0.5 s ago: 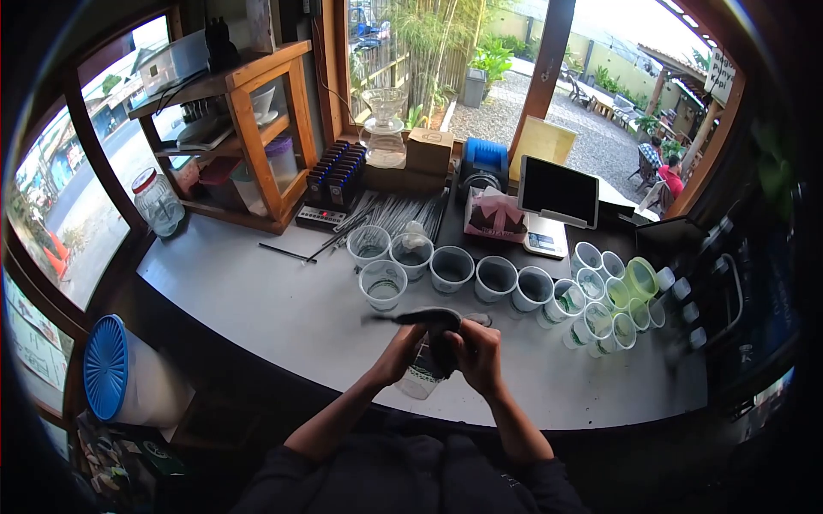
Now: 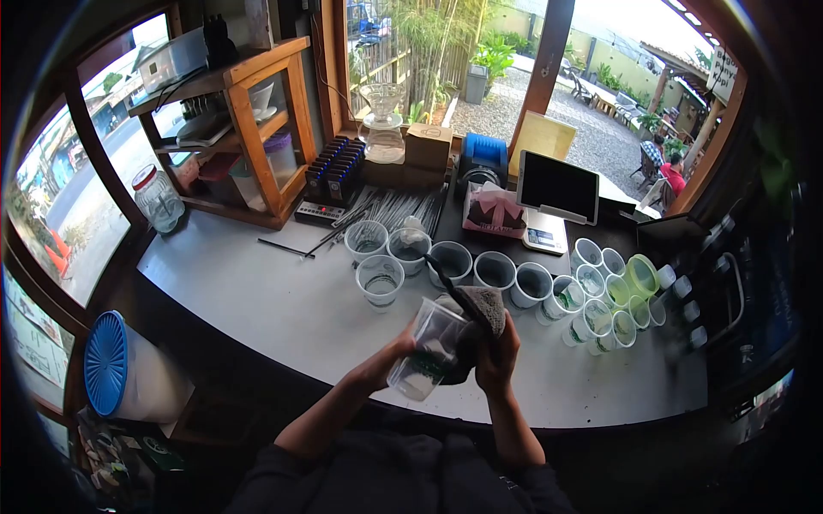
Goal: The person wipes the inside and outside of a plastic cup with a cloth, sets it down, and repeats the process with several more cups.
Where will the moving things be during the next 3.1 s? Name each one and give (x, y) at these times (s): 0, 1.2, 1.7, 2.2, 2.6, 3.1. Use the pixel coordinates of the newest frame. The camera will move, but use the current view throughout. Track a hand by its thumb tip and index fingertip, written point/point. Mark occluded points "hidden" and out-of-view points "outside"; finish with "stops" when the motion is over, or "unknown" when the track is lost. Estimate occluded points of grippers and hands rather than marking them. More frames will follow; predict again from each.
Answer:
dark grey cloth: (473, 315) (459, 328) (461, 336) (467, 334) (466, 337) (459, 322)
left hand: (408, 328)/(439, 318) (447, 371)/(430, 308) (444, 378)/(436, 305) (448, 373)/(438, 314) (445, 377)/(451, 314) (436, 361)/(437, 344)
right hand: (476, 328)/(477, 308) (467, 325)/(470, 327) (472, 326)/(474, 329) (474, 328)/(479, 332) (473, 309)/(473, 318) (467, 328)/(475, 327)

